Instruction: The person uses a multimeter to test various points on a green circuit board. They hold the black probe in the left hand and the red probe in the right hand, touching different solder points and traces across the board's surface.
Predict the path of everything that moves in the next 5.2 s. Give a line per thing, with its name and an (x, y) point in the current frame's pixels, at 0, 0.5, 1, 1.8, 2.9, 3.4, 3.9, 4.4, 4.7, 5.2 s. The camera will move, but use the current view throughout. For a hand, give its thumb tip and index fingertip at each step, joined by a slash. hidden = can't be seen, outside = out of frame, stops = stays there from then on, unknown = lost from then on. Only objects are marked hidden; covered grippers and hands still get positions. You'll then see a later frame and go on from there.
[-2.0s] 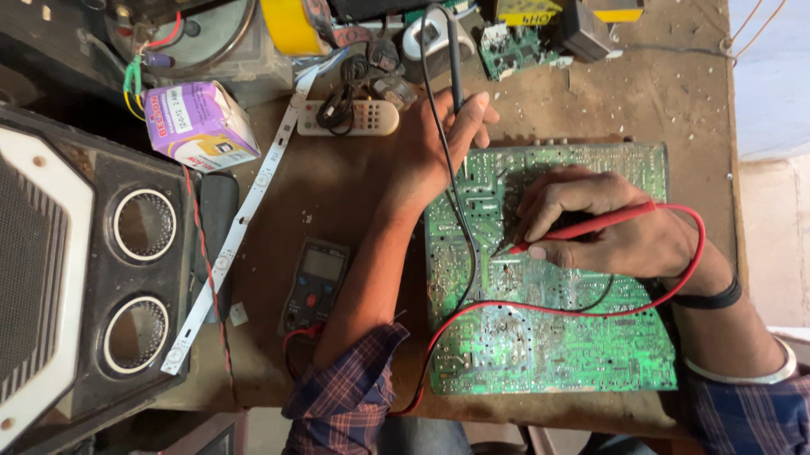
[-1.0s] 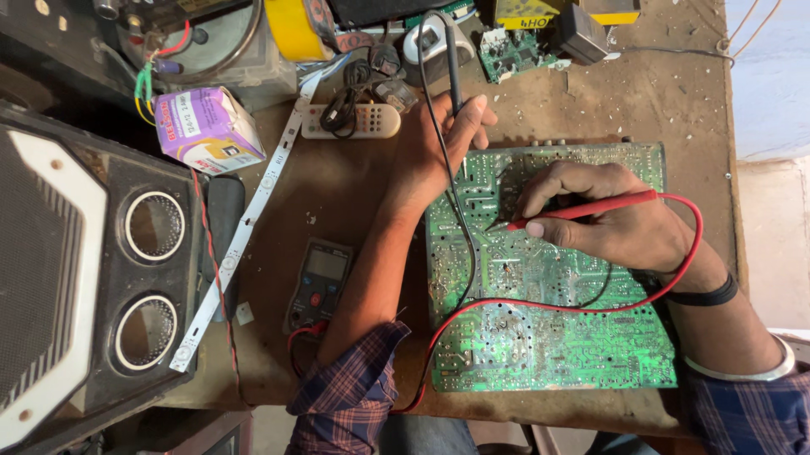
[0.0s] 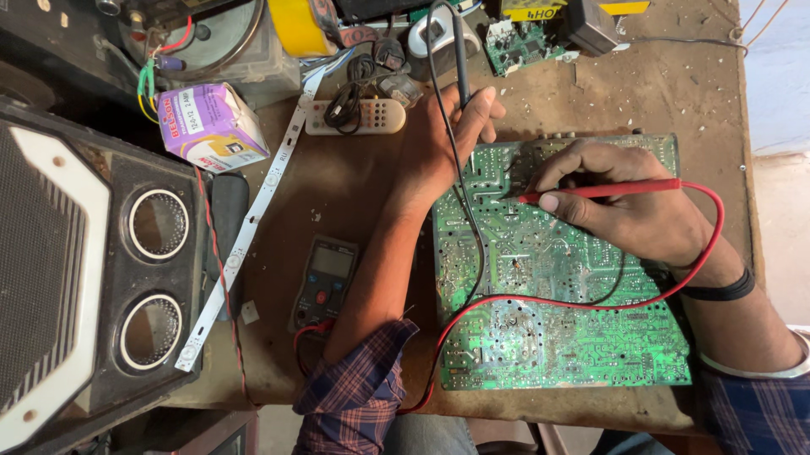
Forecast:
red multimeter probe: (600, 191) (586, 196) (598, 191) (587, 197) stops
right hand: (546, 204)/(547, 194) (533, 213)/(531, 197) (541, 211)/(543, 191) (535, 222)/(523, 196) (535, 220)/(525, 197) (536, 221)/(524, 196) (536, 223)/(522, 198) stops

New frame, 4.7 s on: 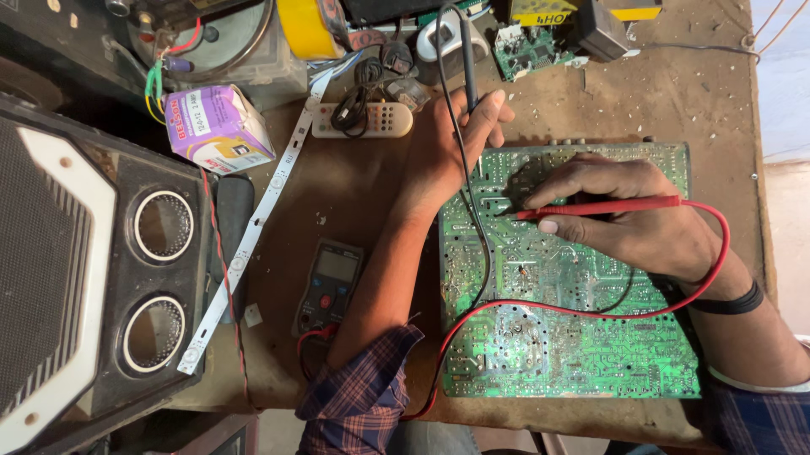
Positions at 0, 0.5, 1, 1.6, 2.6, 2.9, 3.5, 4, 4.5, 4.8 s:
red multimeter probe: (597, 209) (599, 211) (596, 215) (602, 216) (656, 195) (669, 183) (711, 169) (698, 164) (689, 168) (682, 170)
right hand: (546, 230)/(532, 206) (547, 236)/(532, 210) (545, 238)/(529, 215) (546, 238)/(535, 219) (608, 206)/(584, 207) (621, 190)/(596, 192) (673, 162)/(640, 165) (650, 120)/(624, 136) (611, 160)/(611, 157) (615, 155)/(608, 157)

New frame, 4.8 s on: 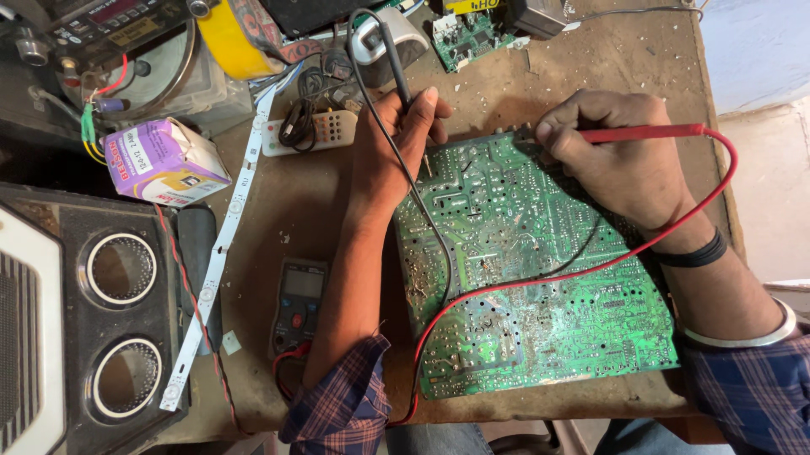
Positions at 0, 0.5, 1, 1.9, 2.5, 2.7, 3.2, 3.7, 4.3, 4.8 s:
red multimeter probe: (618, 134) (630, 140) (598, 146) (599, 144) (635, 126) (618, 135) (600, 146) (603, 143) (593, 147) (600, 145)
right hand: (552, 130)/(547, 132) (564, 109)/(556, 123) (525, 141)/(530, 140) (531, 140)/(533, 139) (558, 121)/(562, 106) (540, 138)/(544, 130) (547, 143)/(528, 135) (544, 136)/(529, 133) stops

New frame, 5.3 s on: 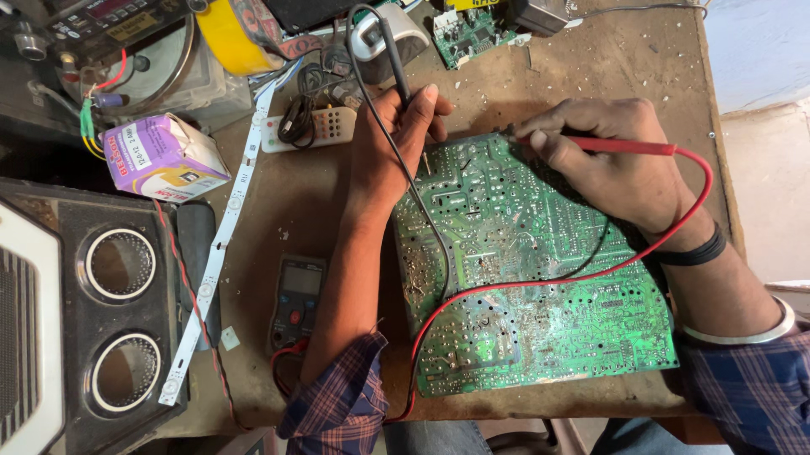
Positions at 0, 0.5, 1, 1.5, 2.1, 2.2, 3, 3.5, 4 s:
red multimeter probe: (595, 144) (597, 141) (596, 147) (622, 125) (578, 154) (581, 156) (573, 155) (622, 137) (651, 130)
right hand: (544, 140)/(530, 133) (543, 138)/(531, 132) (544, 142)/(530, 134) (564, 105)/(555, 101) (524, 162)/(521, 145) (525, 165)/(522, 151) (520, 169)/(515, 150) (561, 135)/(558, 135) (598, 145)/(582, 153)

